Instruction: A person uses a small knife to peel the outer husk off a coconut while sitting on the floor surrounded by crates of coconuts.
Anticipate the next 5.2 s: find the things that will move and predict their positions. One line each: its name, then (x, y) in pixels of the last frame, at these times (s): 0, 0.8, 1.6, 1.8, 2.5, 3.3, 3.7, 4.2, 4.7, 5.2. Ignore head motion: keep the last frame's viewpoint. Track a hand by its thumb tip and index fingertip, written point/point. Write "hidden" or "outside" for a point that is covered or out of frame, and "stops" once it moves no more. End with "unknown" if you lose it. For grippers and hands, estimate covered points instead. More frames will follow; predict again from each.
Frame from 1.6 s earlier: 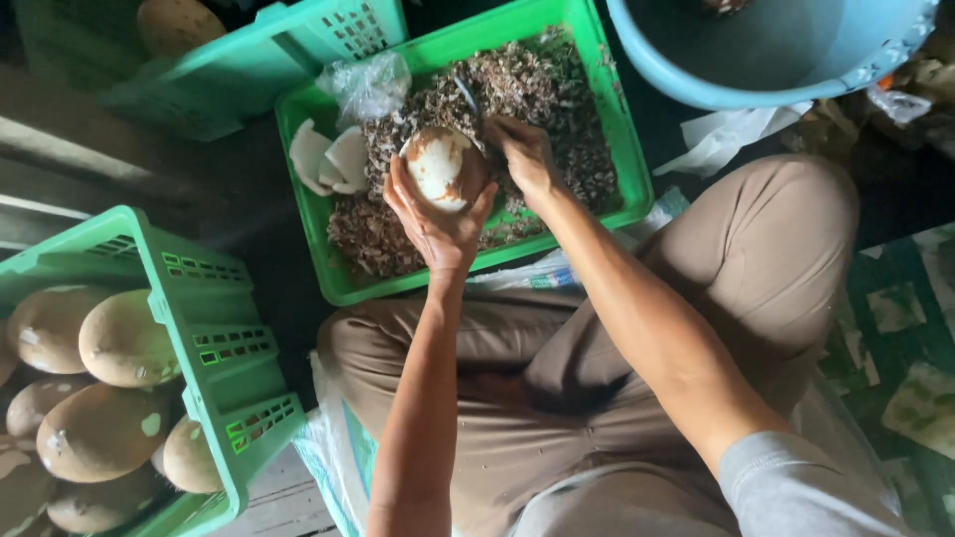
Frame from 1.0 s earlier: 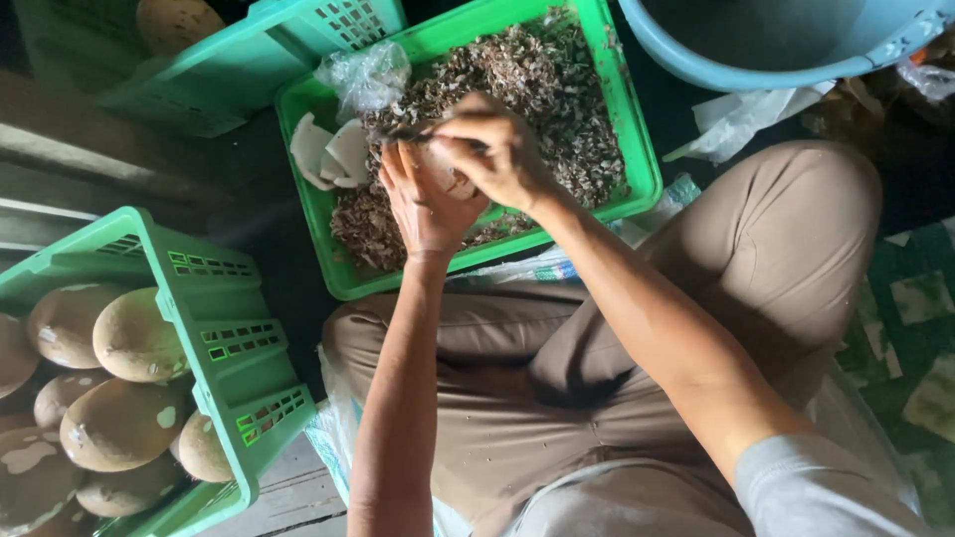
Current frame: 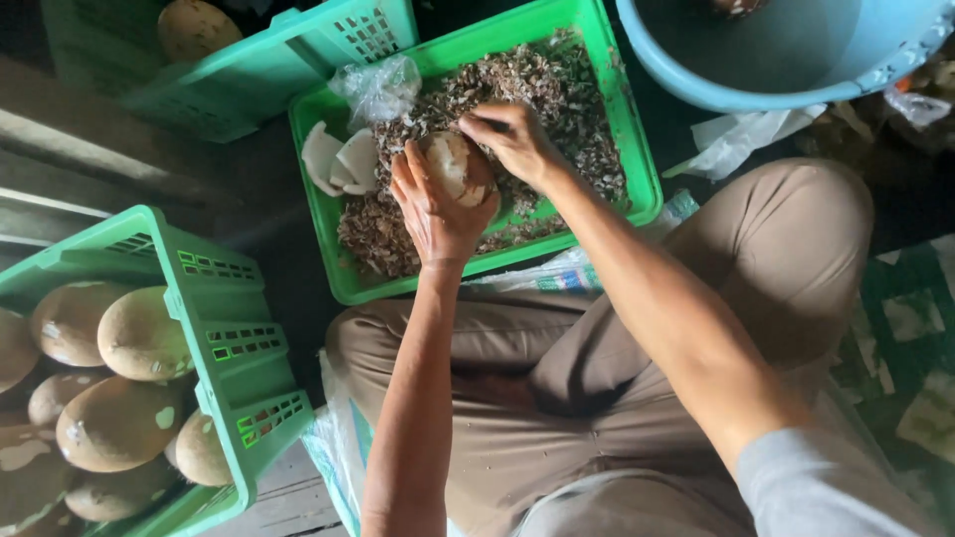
small dark knife: (455, 118) (442, 113) (433, 139) (457, 120) (434, 164) (464, 132) (445, 146) (456, 134) (488, 97) (415, 153)
left hand: (495, 197)/(414, 140) (494, 188)/(414, 133) (498, 182)/(425, 148) (509, 186)/(412, 150) (505, 178)/(427, 139) (511, 181)/(427, 146) (499, 175)/(421, 149) (508, 177)/(424, 149) (494, 200)/(425, 134) (485, 173)/(426, 136)
right hand: (462, 124)/(458, 128) (448, 123)/(449, 125) (441, 145)/(445, 143) (469, 130)/(473, 130) (452, 149)/(452, 147) (461, 143)/(463, 143) (463, 149)/(465, 147) (448, 137)/(454, 138) (499, 126)/(494, 121) (441, 146)/(443, 150)

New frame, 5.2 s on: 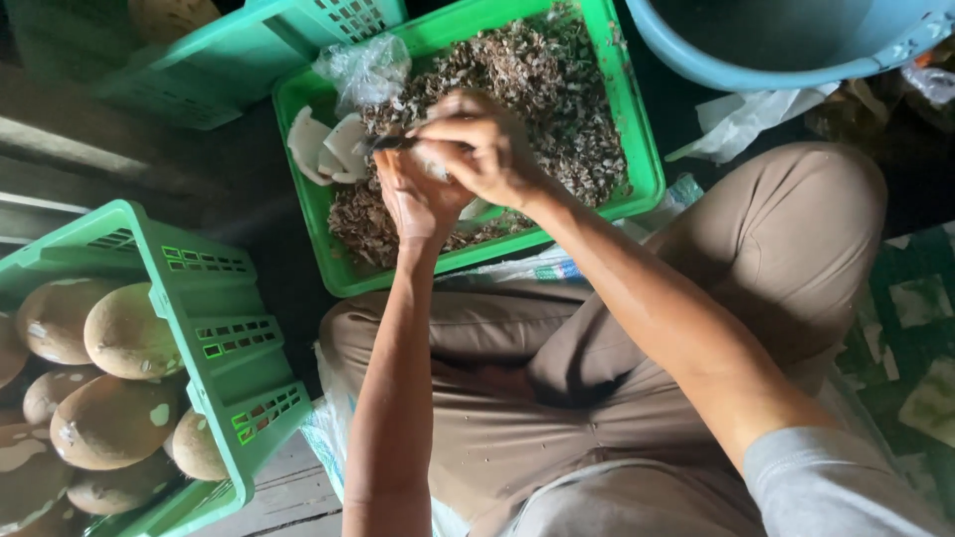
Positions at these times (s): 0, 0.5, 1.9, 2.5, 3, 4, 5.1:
partly peeled white and brown coconut: (439, 164) (443, 146) (438, 148) (450, 148) (442, 160) (442, 160) (445, 148)
small dark knife: (400, 142) (398, 110) (429, 109) (467, 92) (493, 89) (497, 91) (426, 91)
left hand: (474, 161)/(410, 124) (489, 162)/(405, 125) (474, 157)/(399, 132) (494, 178)/(400, 126) (231, 225)/(158, 212) outside (488, 177)/(414, 118)
right hand: (427, 134)/(429, 138) (408, 127)/(411, 126) (443, 133)/(446, 131) (483, 120)/(475, 115) (503, 110)/(499, 103) (509, 112)/(503, 107) (439, 109)/(444, 109)

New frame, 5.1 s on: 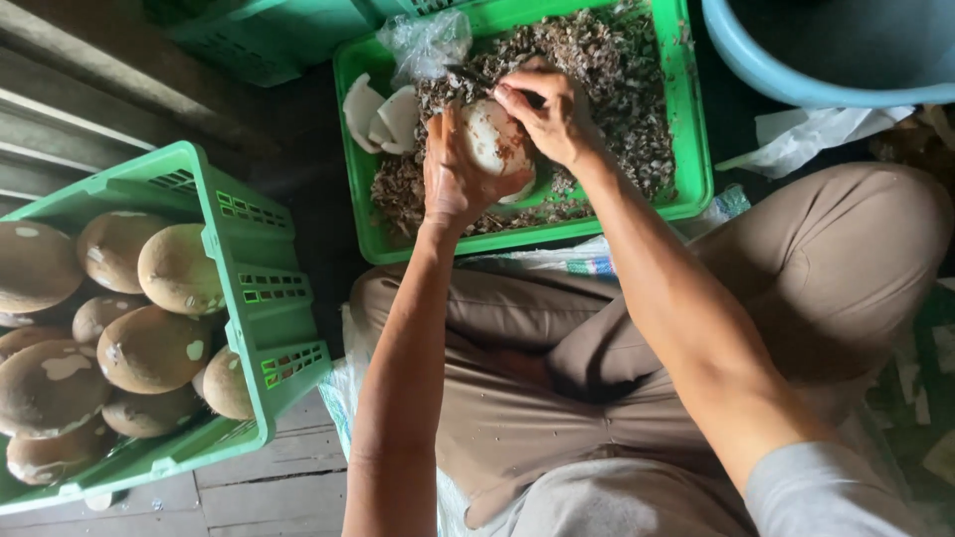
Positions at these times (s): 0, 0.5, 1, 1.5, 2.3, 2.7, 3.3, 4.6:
small dark knife: (480, 81) (477, 91) (470, 88) (496, 108) (453, 131) (456, 138) (497, 114) (499, 93)
left hand: (530, 174)/(465, 106) (525, 170)/(452, 102) (526, 161)/(447, 105) (526, 164)/(452, 112) (526, 160)/(462, 121) (510, 152)/(446, 108) (523, 142)/(465, 108) (524, 143)/(470, 105)
right hand: (491, 100)/(495, 101) (485, 99)/(490, 104) (483, 104)/(484, 107) (496, 118)/(501, 119) (481, 123)/(481, 121) (479, 129)/(483, 127) (508, 121)/(508, 117) (510, 113)/(508, 101)

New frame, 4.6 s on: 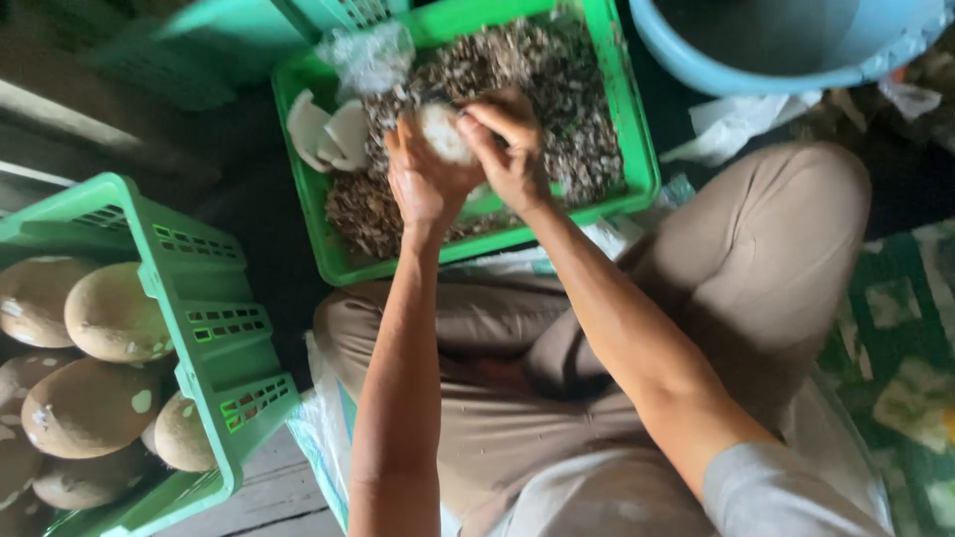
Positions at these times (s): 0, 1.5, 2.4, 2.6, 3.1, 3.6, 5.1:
partly peeled white and brown coconut: (446, 136) (458, 145) (462, 148) (461, 148) (449, 142) (458, 137) (464, 159)
small dark knife: (454, 107) (470, 95) (456, 99) (462, 84) (476, 93) (464, 106) (528, 62)
left hand: (482, 156)/(425, 120) (499, 180)/(424, 107) (494, 183)/(436, 104) (494, 183)/(432, 105) (491, 183)/(414, 104) (487, 183)/(419, 108) (495, 197)/(432, 108)
right hand: (465, 126)/(463, 115) (462, 108)/(462, 110) (462, 110)/(459, 112) (470, 110)/(469, 120) (492, 115)/(483, 122) (472, 118)/(473, 114) (539, 85)/(532, 79)

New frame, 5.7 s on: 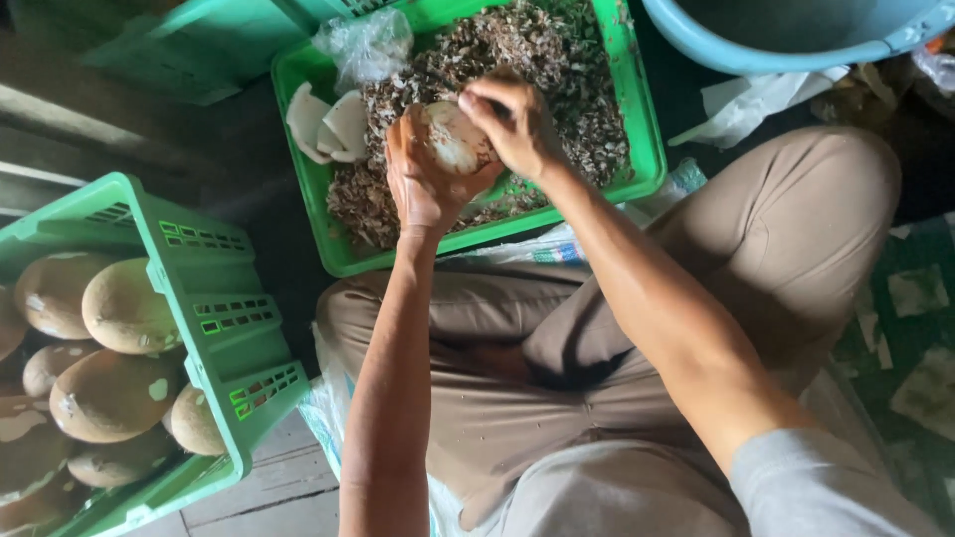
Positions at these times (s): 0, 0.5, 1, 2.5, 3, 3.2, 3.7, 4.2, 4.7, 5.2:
small dark knife: (455, 92) (459, 96) (479, 111) (456, 87) (459, 86) (449, 92) (455, 82) (473, 87) (441, 114) (451, 109)
left hand: (493, 169)/(420, 113) (494, 159)/(421, 113) (500, 171)/(420, 112) (491, 175)/(416, 105) (494, 177)/(414, 105) (493, 175)/(418, 108) (499, 170)/(416, 110) (500, 166)/(417, 109) (507, 173)/(432, 103) (513, 173)/(431, 102)
right hand: (456, 111)/(457, 106) (458, 107)/(461, 108) (479, 122)/(478, 115) (456, 106)/(454, 105) (456, 102)/(457, 101) (454, 111)/(455, 109) (466, 113)/(463, 114) (481, 112)/(476, 109) (466, 114)/(465, 107) (475, 112)/(474, 111)

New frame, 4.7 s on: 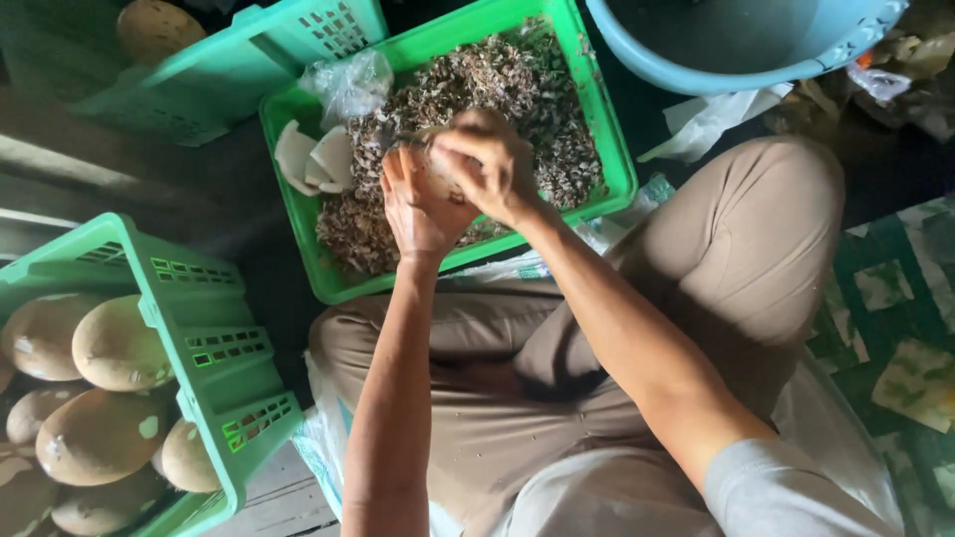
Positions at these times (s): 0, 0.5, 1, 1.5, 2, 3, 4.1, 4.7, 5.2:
partly peeled white and brown coconut: (440, 169) (446, 173) (441, 167) (439, 168) (440, 159) (446, 159) (453, 159) (454, 162) (461, 167)
small dark knife: (418, 140) (427, 136) (461, 110) (409, 166) (403, 148) (472, 113) (448, 123) (433, 115) (428, 130)
left hand: (484, 193)/(410, 130) (490, 194)/(408, 129) (488, 194)/(396, 122) (484, 172)/(416, 139) (452, 174)/(412, 135) (490, 190)/(422, 147) (487, 175)/(420, 140) (495, 189)/(418, 139) (499, 187)/(436, 152)
right hand: (442, 140)/(441, 133) (450, 138)/(449, 136) (474, 125)/(468, 122) (423, 147)/(424, 144) (427, 153)/(432, 154) (472, 129)/(468, 126) (443, 134)/(446, 132) (431, 117)/(434, 113) (423, 134)/(429, 130)

